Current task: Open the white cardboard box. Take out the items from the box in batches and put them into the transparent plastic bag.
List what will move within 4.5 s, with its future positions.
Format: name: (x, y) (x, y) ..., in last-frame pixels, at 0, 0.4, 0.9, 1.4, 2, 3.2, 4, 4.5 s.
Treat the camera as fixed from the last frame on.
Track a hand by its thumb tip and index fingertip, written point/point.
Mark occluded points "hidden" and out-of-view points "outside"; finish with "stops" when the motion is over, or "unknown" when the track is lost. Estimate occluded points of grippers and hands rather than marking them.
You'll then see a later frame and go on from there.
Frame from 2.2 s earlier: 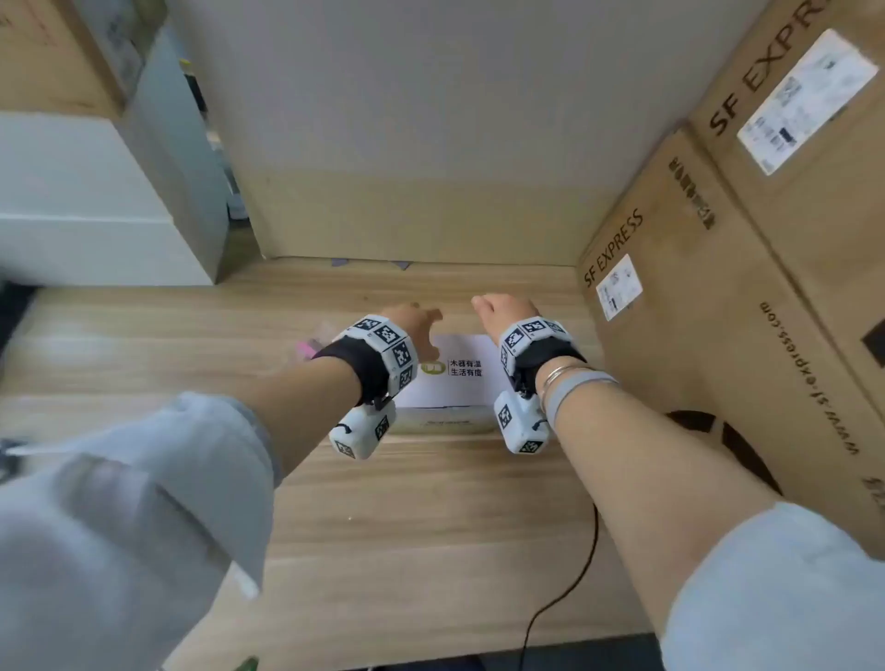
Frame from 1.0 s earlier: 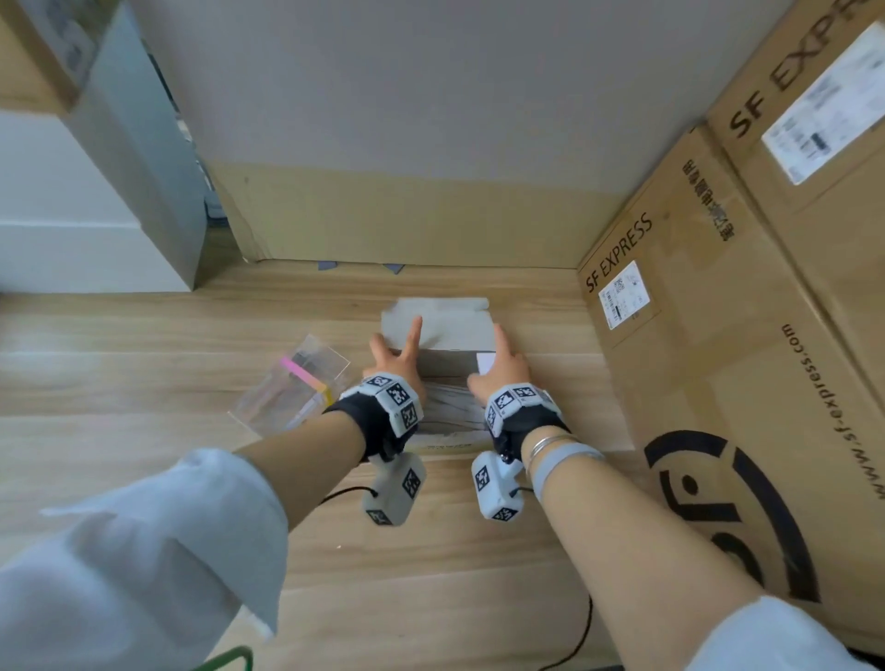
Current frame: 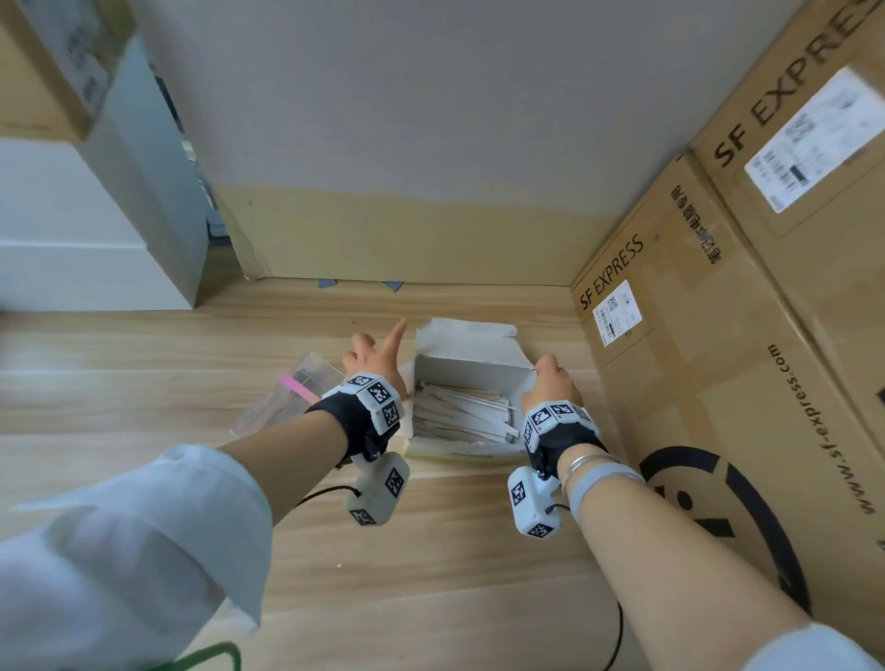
white cardboard box: (467, 401) (481, 395) (481, 395) (481, 395) (476, 394) (481, 386) (482, 382) (474, 396)
clear plastic container with pink stripe: (290, 397) (291, 390) (292, 382) (332, 400) (334, 390) stops
bunch of paper-wrapped sticks: hidden hidden hidden hidden hidden hidden (459, 388) (434, 346)
left hand: (395, 391)/(402, 321) (328, 362)/(327, 327) (270, 335)/(272, 339) (315, 357)/(308, 368) (441, 390)/(429, 349) (408, 402)/(411, 367) (407, 399)/(407, 368) (375, 354)/(394, 322)
right hand: (533, 395)/(538, 377) (400, 360)/(393, 359) (346, 336)/(348, 334) (370, 373)/(369, 357) (483, 391)/(465, 395) (459, 436)/(449, 409) (451, 398)/(455, 380) (407, 336)/(421, 363)

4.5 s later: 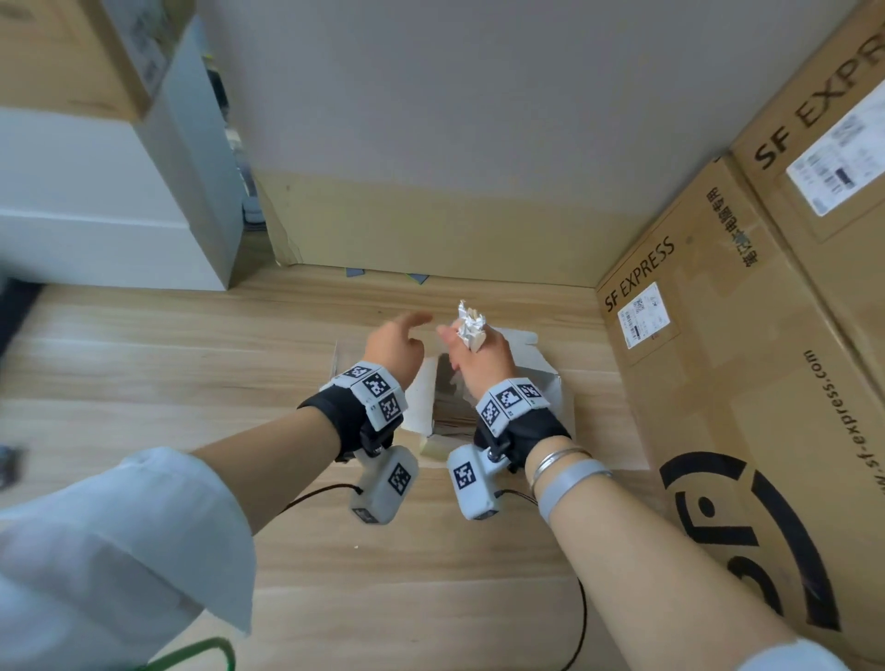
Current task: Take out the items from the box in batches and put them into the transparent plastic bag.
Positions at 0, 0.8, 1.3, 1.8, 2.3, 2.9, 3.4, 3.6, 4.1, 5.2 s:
white cardboard box: (501, 394) (501, 394) (501, 394) (500, 389) (515, 385) (516, 386) (518, 383) (514, 378) (500, 386) (500, 386)
clear plastic container with pink stripe: (351, 362) (369, 377) (382, 377) (370, 374) (370, 374) (370, 374) (370, 374) (370, 374) (370, 374) (369, 382)
bunch of paper-wrapped sticks: (469, 332) (382, 319) (378, 364) (378, 364) (378, 364) (378, 364) (378, 364) (378, 364) (378, 364) hidden
bunch of paper-wrapped sticks: hidden hidden hidden hidden hidden hidden (475, 402) (486, 386) (481, 353) (376, 366)
left hand: (405, 341)/(425, 311) (343, 338)/(359, 332) (367, 326)/(376, 309) (453, 389)/(433, 342) (440, 397)/(440, 360) (438, 400)/(440, 360) (447, 397)/(442, 360) (443, 398)/(433, 362) (434, 365)/(439, 337) (344, 332)/(355, 336)
right hand: (439, 324)/(452, 351) (361, 311)/(366, 315) (426, 324)/(424, 325) (484, 393)/(477, 395) (482, 413)/(471, 391) (482, 427)/(483, 417) (485, 416)/(480, 407) (475, 392)/(482, 390) (448, 352)/(463, 369) (379, 346)/(377, 352)

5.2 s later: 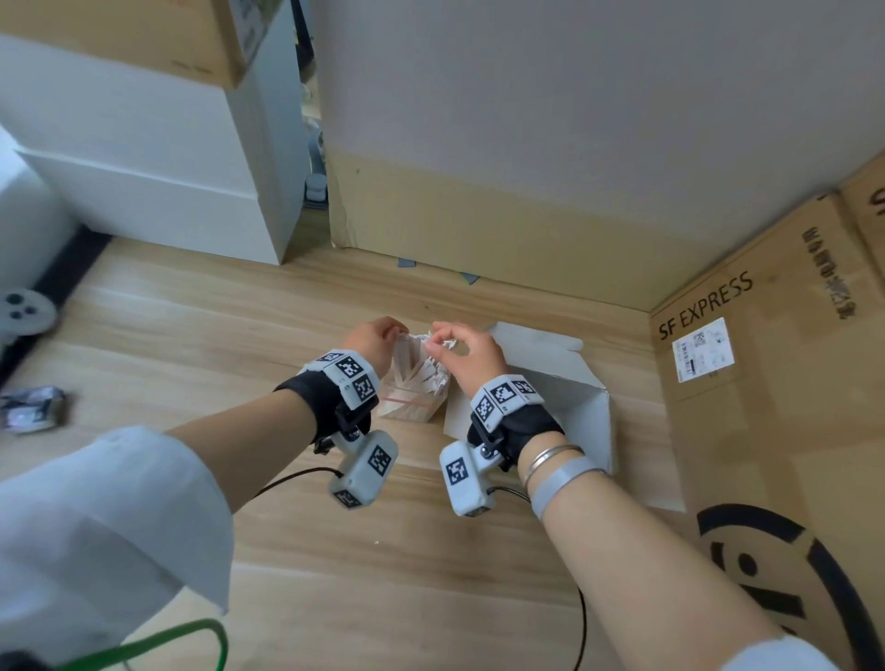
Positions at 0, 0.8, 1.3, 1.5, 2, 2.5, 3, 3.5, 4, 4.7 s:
white cardboard box: (546, 401) (546, 401) (560, 404) (567, 402) (568, 407) (568, 400) (554, 408) (541, 401) stops
bunch of paper-wrapped sticks: hidden hidden hidden hidden hidden (511, 422) (548, 390) (509, 317) (426, 337) (418, 365)
left hand: (392, 325)/(402, 329) (491, 354)/(514, 328) (486, 397)/(469, 346) (479, 401)/(487, 355) (475, 414)/(489, 360) (487, 409)/(486, 353) (481, 407)/(495, 344) (406, 328)/(417, 313) (392, 326)/(401, 326) (394, 327)/(409, 331)
right hand: (428, 345)/(425, 350) (528, 376)/(516, 405) (528, 418)/(522, 417) (524, 426)/(516, 407) (512, 444)/(510, 427) (528, 439)/(520, 427) (521, 382)/(525, 409) (488, 292)/(491, 327) (400, 319)/(396, 320) (428, 344)/(421, 321)

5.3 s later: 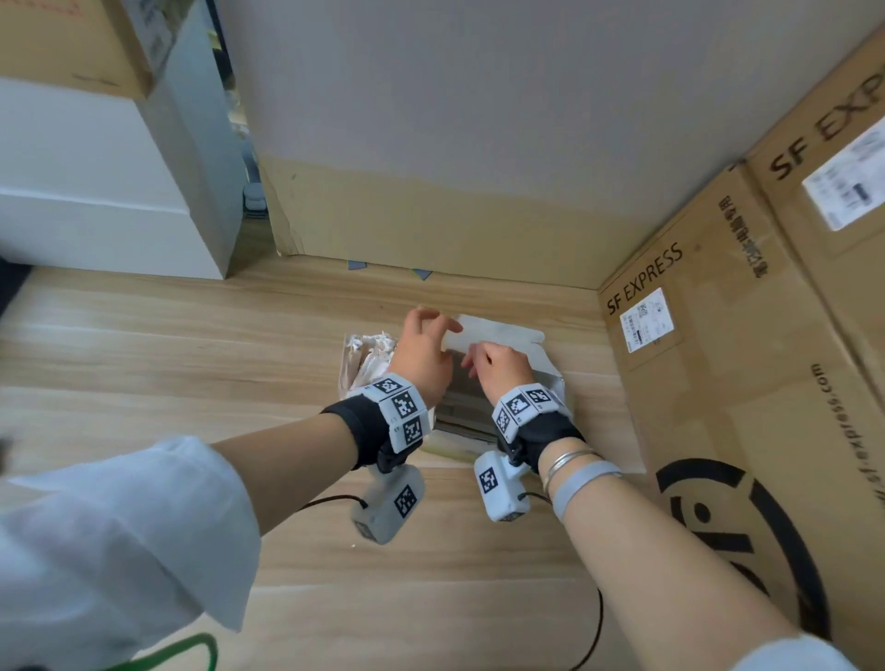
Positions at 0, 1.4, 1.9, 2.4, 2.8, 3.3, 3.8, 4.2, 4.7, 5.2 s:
white cardboard box: (491, 387) (515, 384) (517, 381) (509, 387) (496, 386) stops
bunch of paper-wrapped sticks: hidden hidden (464, 402) (486, 377) (476, 341) (420, 295) (391, 312) (387, 350) hidden hidden
left hand: (433, 351)/(452, 324) (436, 408)/(437, 351) (446, 399)/(435, 349) (440, 401)/(434, 350) (416, 347)/(438, 318) (388, 347)/(387, 334) (362, 345)/(375, 329) (363, 333)/(376, 335) (361, 332)/(373, 336) (372, 314)/(385, 310)

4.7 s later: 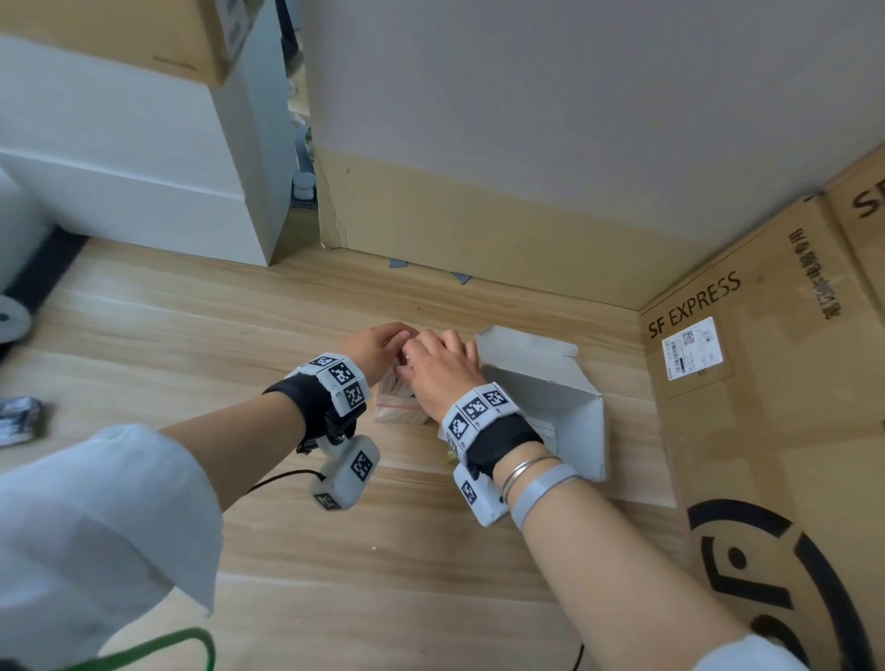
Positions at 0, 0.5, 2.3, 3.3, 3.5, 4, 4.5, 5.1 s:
white cardboard box: (539, 404) (539, 404) (571, 403) (524, 399) stops
clear plastic container with pink stripe: (401, 387) (421, 381) (421, 381) (421, 384) (418, 384) (413, 382) (416, 381) (431, 283)
small bunch of paper-wrapped sticks: hidden hidden hidden (486, 315) (463, 301) (423, 357) hidden hidden
left hand: (404, 334)/(414, 340) (418, 319)/(430, 315) (493, 414)/(491, 359) (439, 358)/(415, 327) (416, 346)/(406, 325) (408, 341)/(403, 332) (416, 339)/(394, 319) (417, 235)/(406, 225)
right hand: (397, 362)/(406, 354) (471, 335)/(460, 351) (525, 419)/(536, 422) (480, 302)/(472, 308) (459, 282)/(452, 290) (430, 333)/(428, 341) (432, 336)/(438, 339) (467, 244)/(459, 256)

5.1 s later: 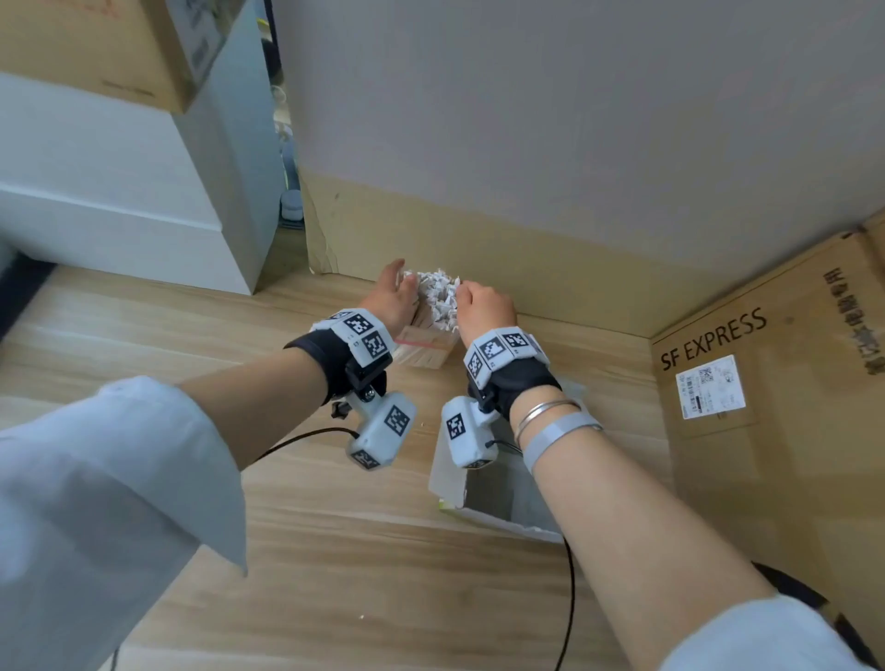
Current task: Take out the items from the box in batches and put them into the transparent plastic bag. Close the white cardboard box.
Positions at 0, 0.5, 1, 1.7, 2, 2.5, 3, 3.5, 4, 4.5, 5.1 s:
white cardboard box: (509, 470) (509, 470) (509, 470) (547, 487) (499, 492) (491, 495) (483, 495) (503, 475) (513, 505) (511, 497) (551, 431)
left hand: (412, 273)/(400, 258) (417, 272)/(404, 267) (430, 293)/(428, 273) (472, 437)/(460, 393) (427, 447)/(416, 425) (418, 422)/(402, 414) (400, 398)/(402, 395) (431, 455)/(422, 421) (487, 501)/(480, 423) (478, 492)/(474, 414) (511, 411)/(491, 358)
right hand: (467, 281)/(459, 291) (466, 289)/(465, 309) (473, 313)/(468, 316) (537, 416)/(521, 408) (548, 446)/(551, 407) (570, 417)/(559, 422) (542, 423)/(548, 425) (557, 441)/(554, 420) (564, 442)/(546, 451) (548, 449)/(544, 442) (578, 405)/(585, 383)

